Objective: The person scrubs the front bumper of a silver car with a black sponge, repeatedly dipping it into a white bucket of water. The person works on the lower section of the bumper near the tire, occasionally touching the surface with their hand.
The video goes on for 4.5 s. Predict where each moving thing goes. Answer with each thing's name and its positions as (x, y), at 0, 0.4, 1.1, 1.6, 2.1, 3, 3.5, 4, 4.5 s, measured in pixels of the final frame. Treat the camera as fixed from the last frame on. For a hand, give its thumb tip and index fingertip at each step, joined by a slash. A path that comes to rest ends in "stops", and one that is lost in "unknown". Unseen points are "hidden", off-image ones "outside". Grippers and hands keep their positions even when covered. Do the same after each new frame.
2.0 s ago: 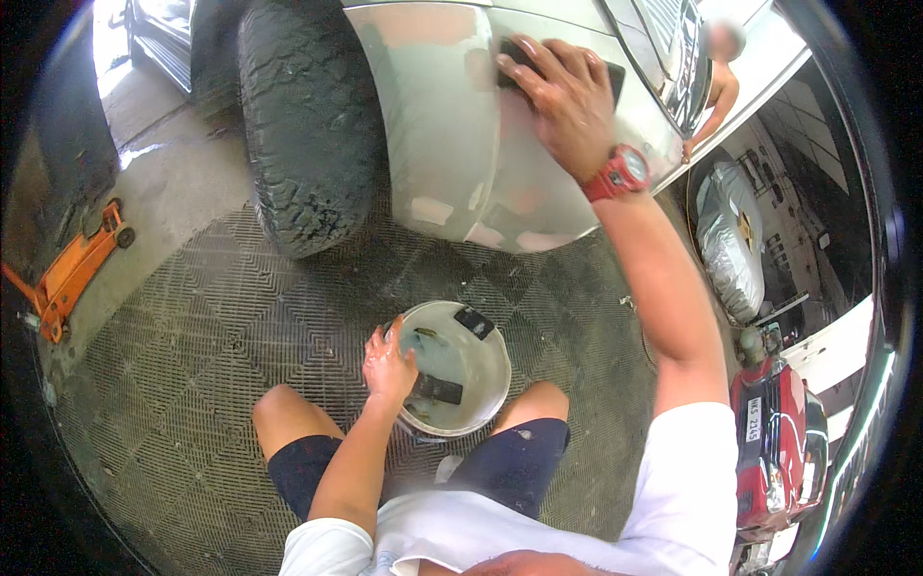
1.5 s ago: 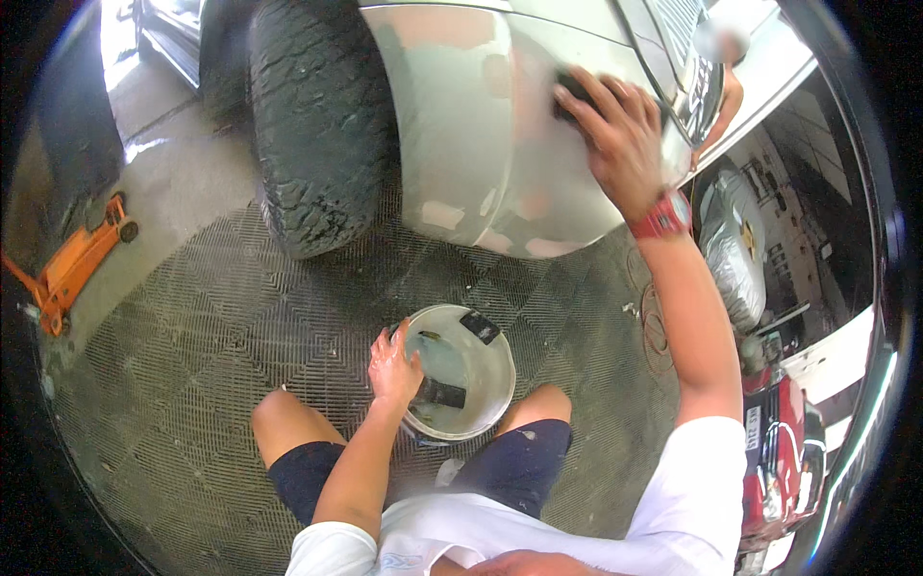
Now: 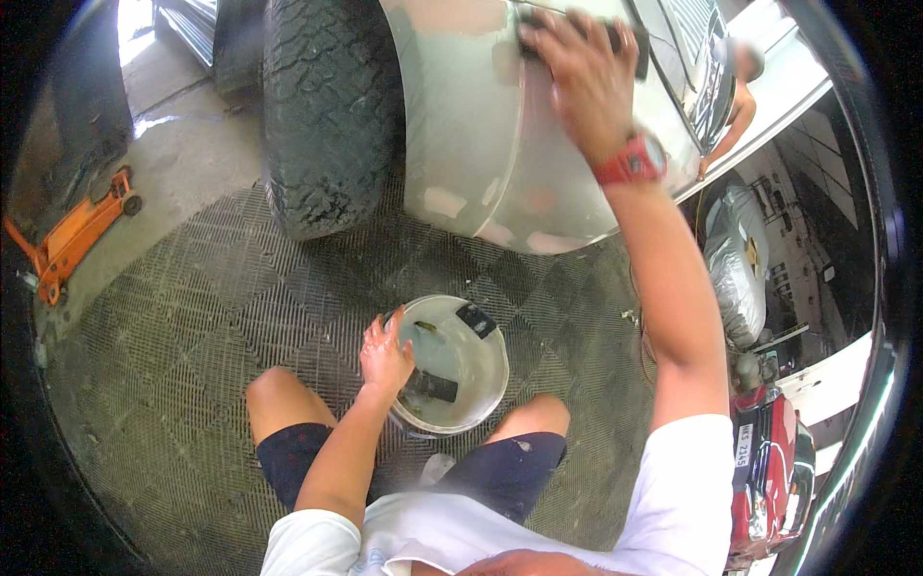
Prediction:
large black sanding sponge: (583, 43) (582, 38) (593, 82) (588, 94) (577, 154) (584, 93) (611, 136) (582, 52) (577, 112)
right hand: (563, 78)/(529, 49) (560, 67)/(527, 38) (565, 116)/(536, 84) (564, 110)/(529, 80) (558, 159)/(529, 136) (573, 113)/(544, 74) (595, 130)/(558, 95) (572, 83)/(532, 53) (559, 118)/(529, 93)

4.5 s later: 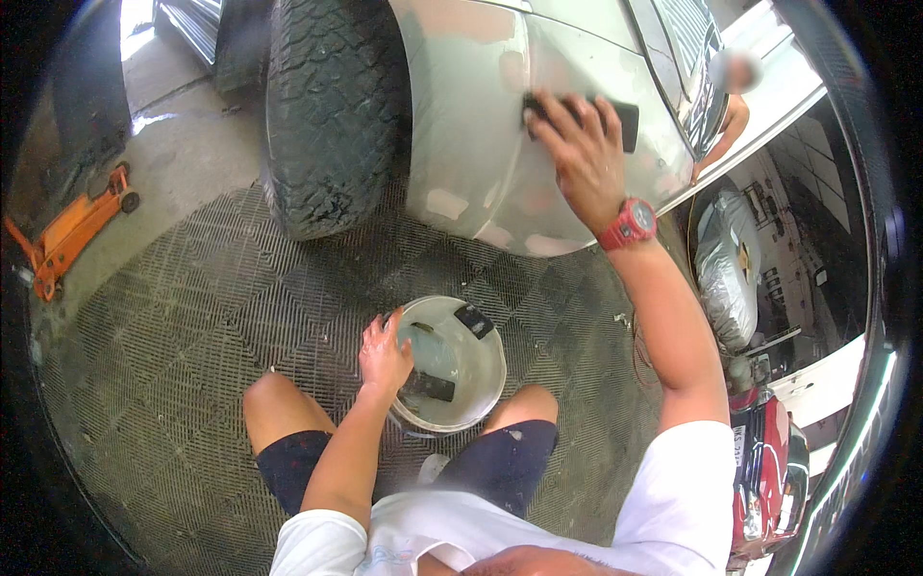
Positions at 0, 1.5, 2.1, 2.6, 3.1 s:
large black sanding sponge: (581, 121) (586, 177) (488, 304) (492, 306) (496, 307)
left hand: (406, 344)/(398, 308) (404, 351)/(398, 315) (403, 345)/(396, 310) (416, 355)/(409, 349) (411, 350)/(414, 339)
right hand: (564, 127)/(536, 102) (575, 164)/(549, 135) (480, 309)/(485, 290) (376, 369)/(375, 367) (490, 319)/(502, 299)

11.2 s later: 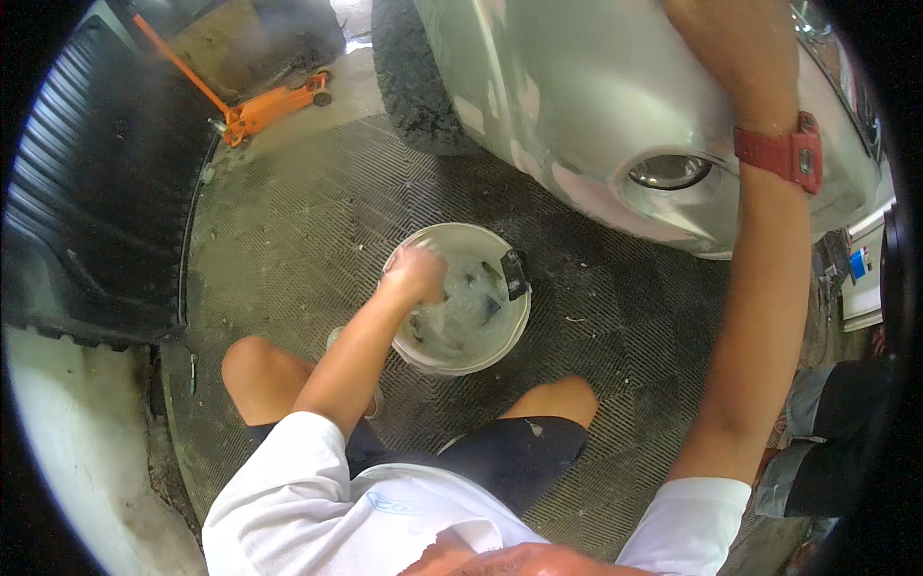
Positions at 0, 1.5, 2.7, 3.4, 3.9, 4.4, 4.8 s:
small black sanding sponge: hidden (528, 150) (455, 279) (448, 257) (466, 259) (521, 187) outside
left hand: (437, 300)/(434, 283) (535, 152)/(508, 123) (440, 289)/(453, 277) (443, 255)/(464, 245) (448, 251)/(458, 249) (442, 248)/(467, 229) (413, 263)/(434, 230)
right hand: outside outside (493, 295)/(485, 297) (487, 274)/(500, 274) (461, 251)/(474, 248) (515, 173)/(538, 172) outside

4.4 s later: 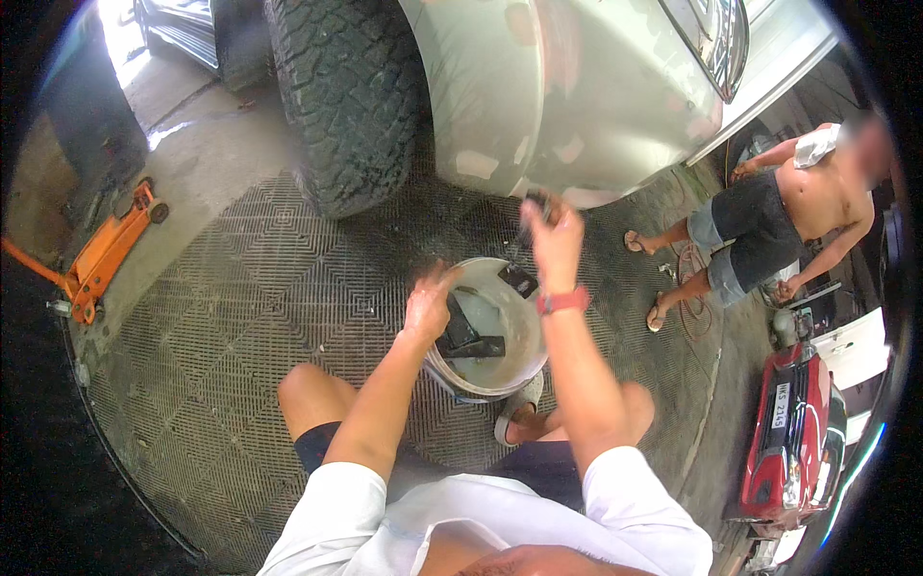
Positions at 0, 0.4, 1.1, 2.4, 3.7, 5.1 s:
small black sanding sponge: (535, 213) (569, 22) (565, 8) (572, 7) (573, 67) (572, 101)
left hand: (441, 296)/(460, 267) (422, 324)/(430, 283) (426, 316)/(420, 276) (426, 315)/(426, 282) (424, 315)/(424, 281) (418, 313)/(418, 280)
right hand: (529, 205)/(541, 197) (561, 30)/(577, 26) (557, 23)/(571, 21) (556, 11)/(563, 3) (561, 73)/(565, 60) (562, 109)/(574, 89)

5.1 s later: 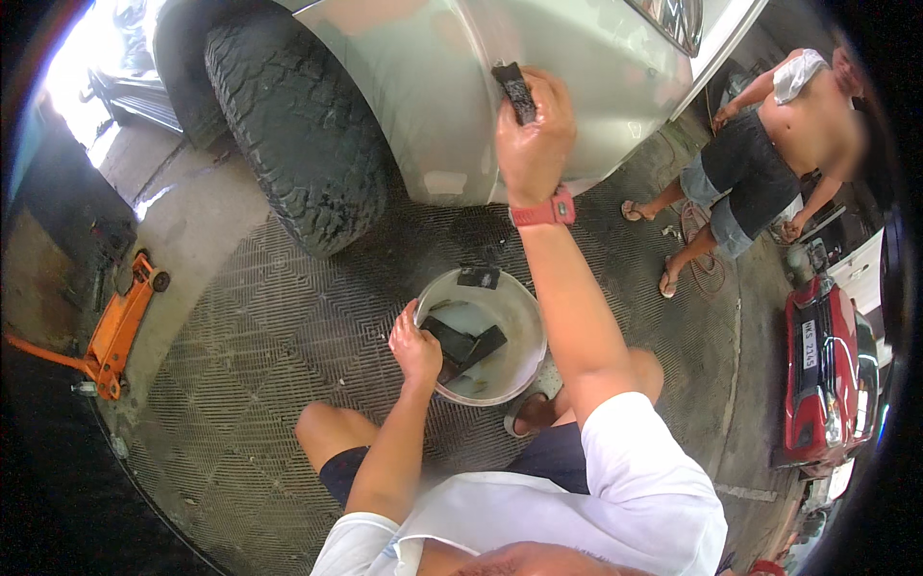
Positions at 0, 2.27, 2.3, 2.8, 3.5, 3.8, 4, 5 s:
large black sanding sponge: (448, 340) hidden hidden (446, 318) (455, 327) (464, 335) (463, 329) (458, 322)
small black sanding sponge: (515, 92) (433, 335) (433, 336) (414, 328) (431, 341) (431, 346) (434, 329) (427, 328)
left hand: (419, 333)/(412, 300) (437, 353)/(442, 326) (435, 353)/(441, 326) (411, 332)/(393, 314) (425, 326)/(426, 300) (419, 331)/(428, 314) (421, 315)/(416, 298) (427, 319)/(432, 319)
right hand: (507, 103)/(514, 79) (418, 355)/(421, 343) (419, 354)/(422, 346) (451, 320)/(451, 308) (459, 314)/(471, 278) (462, 324)/(454, 293) (464, 315)/(463, 309) (454, 302)/(451, 314)

